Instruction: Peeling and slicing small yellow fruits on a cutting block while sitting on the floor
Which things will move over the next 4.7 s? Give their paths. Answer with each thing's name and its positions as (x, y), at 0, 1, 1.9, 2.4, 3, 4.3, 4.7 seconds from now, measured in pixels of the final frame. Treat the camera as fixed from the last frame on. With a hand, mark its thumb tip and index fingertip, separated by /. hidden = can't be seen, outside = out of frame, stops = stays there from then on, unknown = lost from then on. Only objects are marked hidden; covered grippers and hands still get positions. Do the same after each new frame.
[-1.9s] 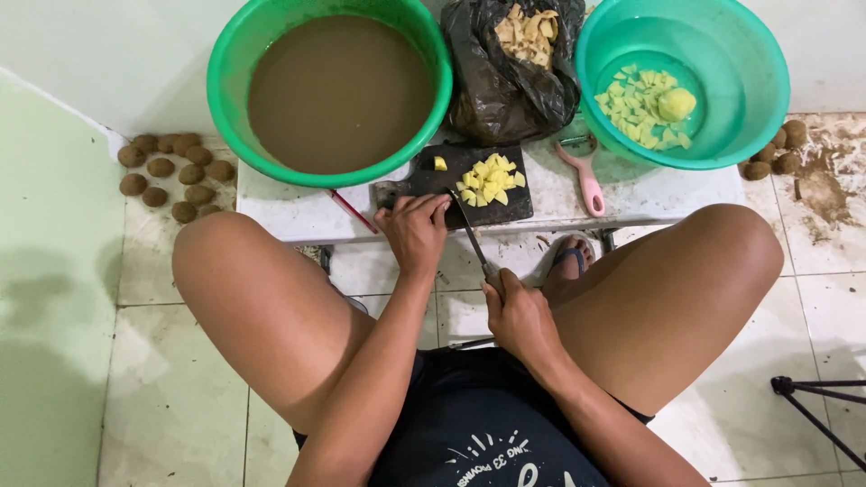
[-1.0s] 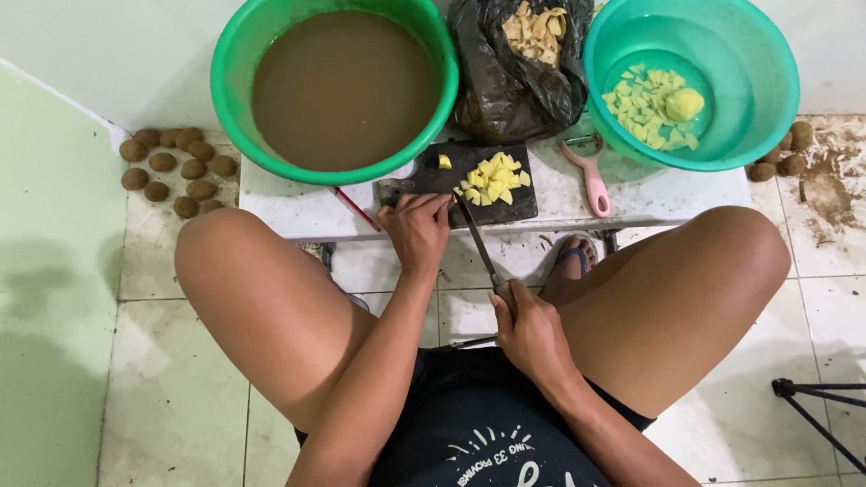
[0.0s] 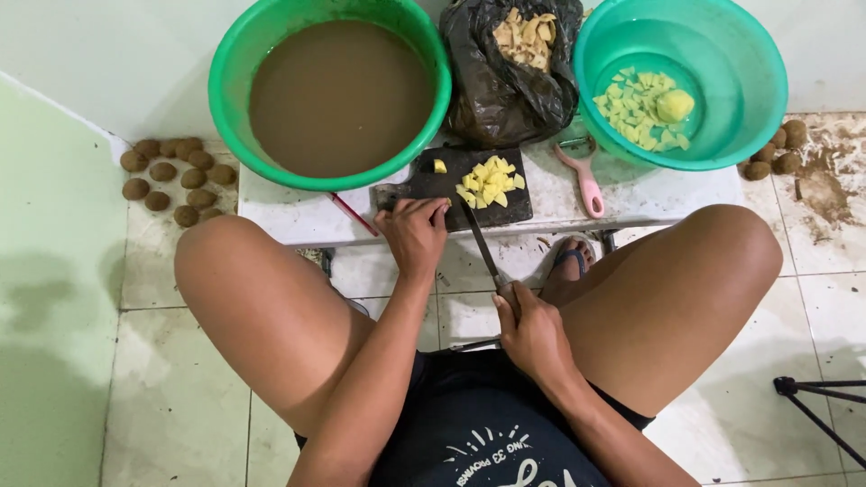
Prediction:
kitchen knife with gray handle: (491, 265) (477, 257) (487, 266) (480, 265) (475, 254) (541, 251) (555, 267)
left hand: (445, 204)/(445, 200) (442, 205)/(444, 199) (442, 204)/(444, 200) (439, 205)/(442, 200) (441, 203)/(444, 200) (504, 206)/(497, 200) (454, 212)/(450, 185)
right hand: (493, 298)/(510, 282) (483, 287)/(497, 270) (492, 298)/(506, 283) (486, 299)/(502, 279) (478, 286)/(492, 273) (549, 297)/(564, 268) (551, 294)/(571, 274)

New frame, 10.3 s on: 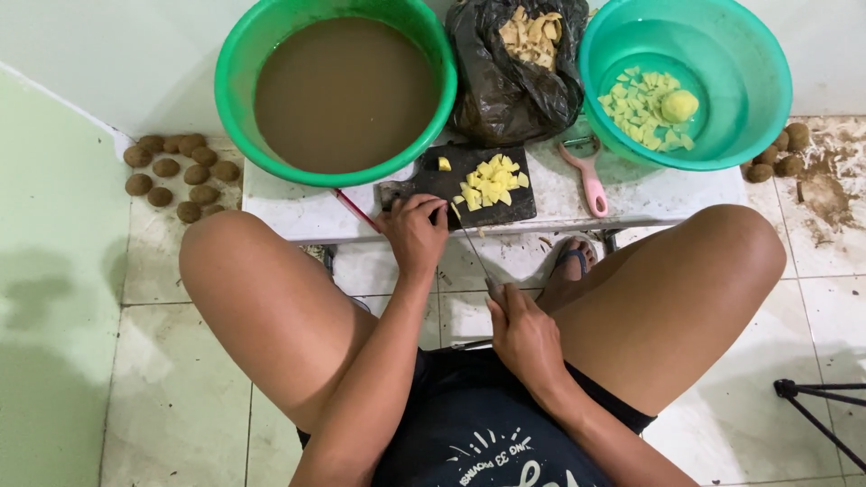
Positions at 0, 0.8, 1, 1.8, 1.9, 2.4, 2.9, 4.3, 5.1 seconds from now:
kitchen knife with gray handle: (483, 268) (506, 258) (533, 246) (539, 270) (526, 274) (509, 274) (501, 267) (479, 259) (488, 269)
peeled yellow potato chunk: (444, 164) (444, 164) (444, 164) (444, 164) (451, 171) (436, 193) (450, 206) hidden (454, 201)
left hand: (442, 206)/(444, 205) (430, 207)/(443, 191) (492, 218)/(501, 205) (458, 188)/(441, 176) (467, 183)/(447, 167) (440, 199)/(434, 190) (450, 208)/(445, 200) (450, 206)/(452, 203) (454, 204)/(452, 202)
right hand: (489, 304)/(504, 287) (507, 289)/(522, 265) (539, 285)/(555, 254) (544, 303)/(557, 285) (533, 307)/(545, 289) (518, 311)/(529, 292) (512, 298)/(521, 281) (483, 296)/(493, 268) (493, 301)/(501, 276)

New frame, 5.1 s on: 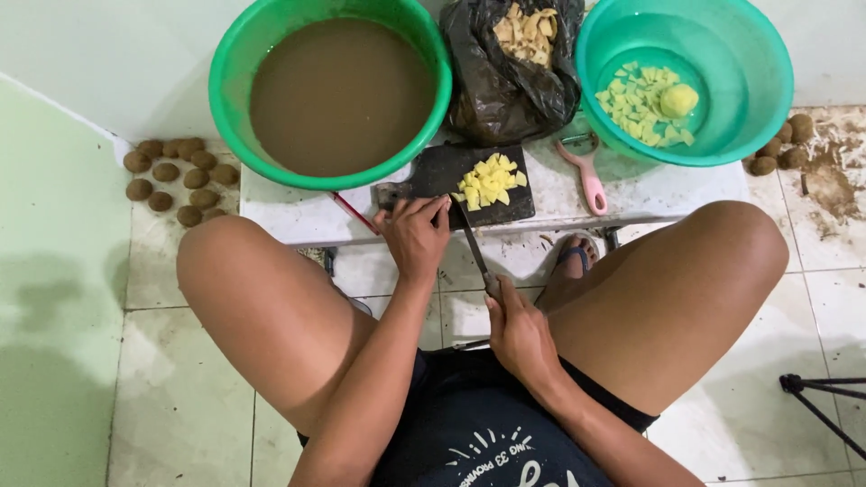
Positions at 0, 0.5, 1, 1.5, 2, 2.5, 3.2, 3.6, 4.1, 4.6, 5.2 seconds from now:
kitchen knife with gray handle: (483, 266) (483, 269) (473, 257) (484, 268) (482, 267) (472, 253) (480, 267) (474, 256) (488, 273) (480, 268) (470, 252)
right hand: (488, 299)/(497, 273) (489, 305)/(496, 277) (479, 293)/(488, 264) (493, 302)/(500, 277) (485, 302)/(493, 272) (475, 286)/(488, 261) (490, 301)/(498, 273) (476, 288)/(489, 260) (496, 309)/(506, 281) (486, 303)/(497, 275) (476, 285)/(489, 261)

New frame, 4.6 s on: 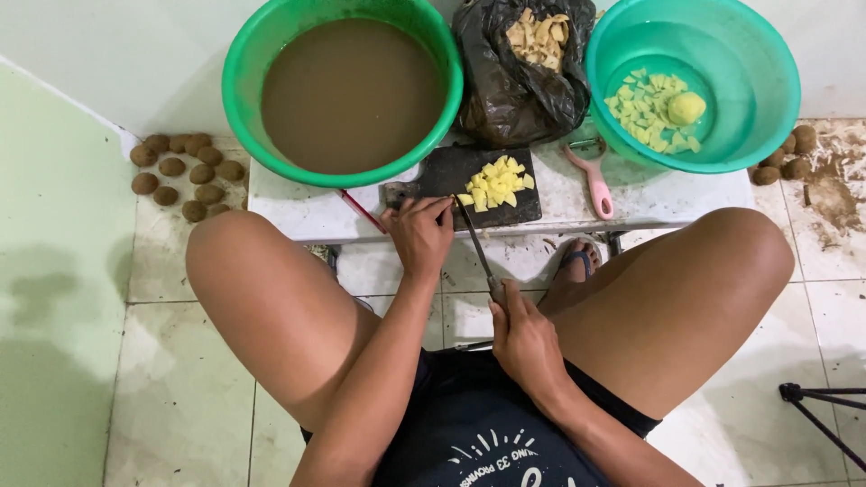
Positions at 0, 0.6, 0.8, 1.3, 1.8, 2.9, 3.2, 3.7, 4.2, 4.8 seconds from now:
kitchen knife with gray handle: (487, 269) (477, 254) (486, 265) (489, 271) (481, 260) (489, 272) (488, 271) (481, 260) (496, 275) (486, 273)
right hand: (492, 304)/(503, 277) (482, 287)/(496, 263) (491, 300)/(505, 277) (496, 306)/(504, 280) (486, 294)/(499, 268) (496, 305)/(504, 277) (493, 305)/(503, 277) (488, 294)/(499, 268) (504, 306)/(512, 279) (491, 305)/(502, 277)

